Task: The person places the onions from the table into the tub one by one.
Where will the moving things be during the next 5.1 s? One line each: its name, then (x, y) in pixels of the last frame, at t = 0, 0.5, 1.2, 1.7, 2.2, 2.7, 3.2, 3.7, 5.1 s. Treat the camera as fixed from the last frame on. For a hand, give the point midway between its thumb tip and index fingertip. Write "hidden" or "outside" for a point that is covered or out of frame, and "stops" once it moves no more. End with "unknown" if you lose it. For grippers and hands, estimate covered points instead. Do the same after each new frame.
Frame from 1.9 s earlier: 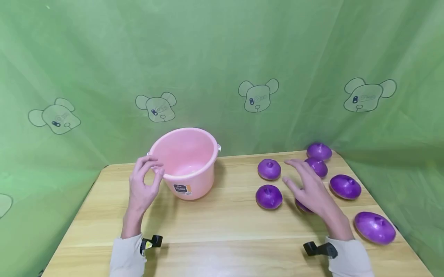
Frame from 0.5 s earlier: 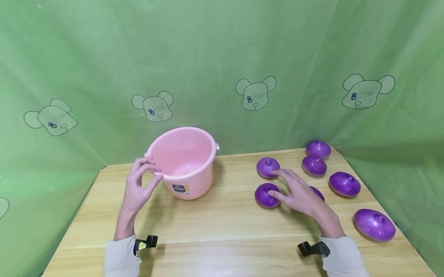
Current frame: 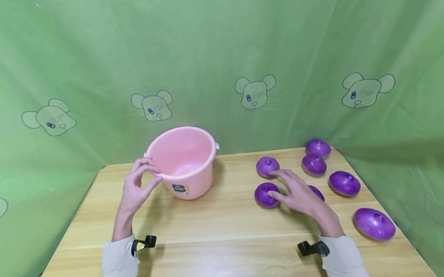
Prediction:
purple onion: (267, 195) (267, 195) (267, 195) (267, 195) (267, 195) (267, 196) (266, 195) (266, 191) (268, 177)
right hand: (279, 181) (278, 183) (273, 189) (271, 192) (272, 193) (272, 194) (271, 192) (271, 188) (273, 174)

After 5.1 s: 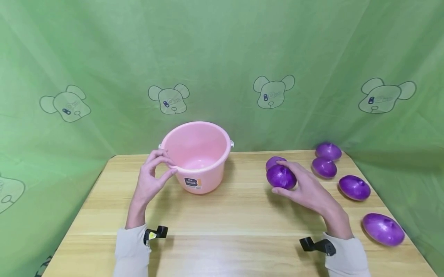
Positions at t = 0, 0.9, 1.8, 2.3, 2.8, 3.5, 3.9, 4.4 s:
purple onion: (281, 178) (272, 171) (266, 163) (261, 160) (256, 156) (248, 154) (244, 154) (239, 152)
right hand: (286, 175) (278, 169) (272, 162) (266, 159) (262, 155) (253, 152) (249, 152) (243, 150)

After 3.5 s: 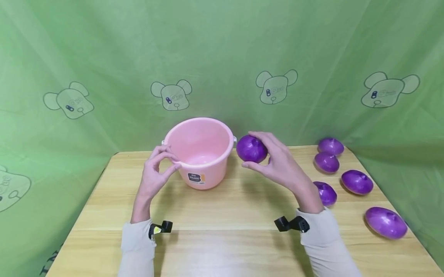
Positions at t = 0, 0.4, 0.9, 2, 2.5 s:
purple onion: (252, 149) (247, 149) (242, 147) (230, 144) (221, 143)
right hand: (257, 148) (252, 148) (247, 146) (235, 143) (228, 141)

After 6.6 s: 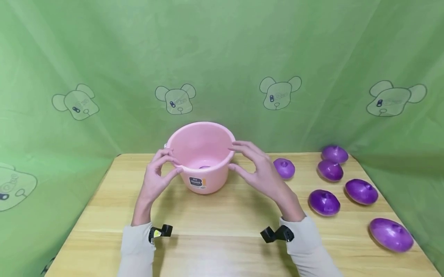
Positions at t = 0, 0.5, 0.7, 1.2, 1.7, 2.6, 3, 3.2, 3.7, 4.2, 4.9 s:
right hand: (240, 157) (249, 158) (253, 156) (261, 152) (266, 152) (277, 152) (279, 154) (280, 154) (284, 154) (287, 157) (289, 160)

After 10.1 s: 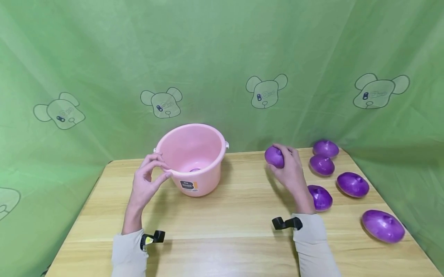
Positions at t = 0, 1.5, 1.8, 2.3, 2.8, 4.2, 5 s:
purple onion: (275, 156) (275, 150) (275, 148) (271, 149) (262, 149) (238, 149) (212, 149)
right hand: (282, 155) (281, 148) (281, 147) (277, 147) (268, 148) (243, 149) (220, 148)

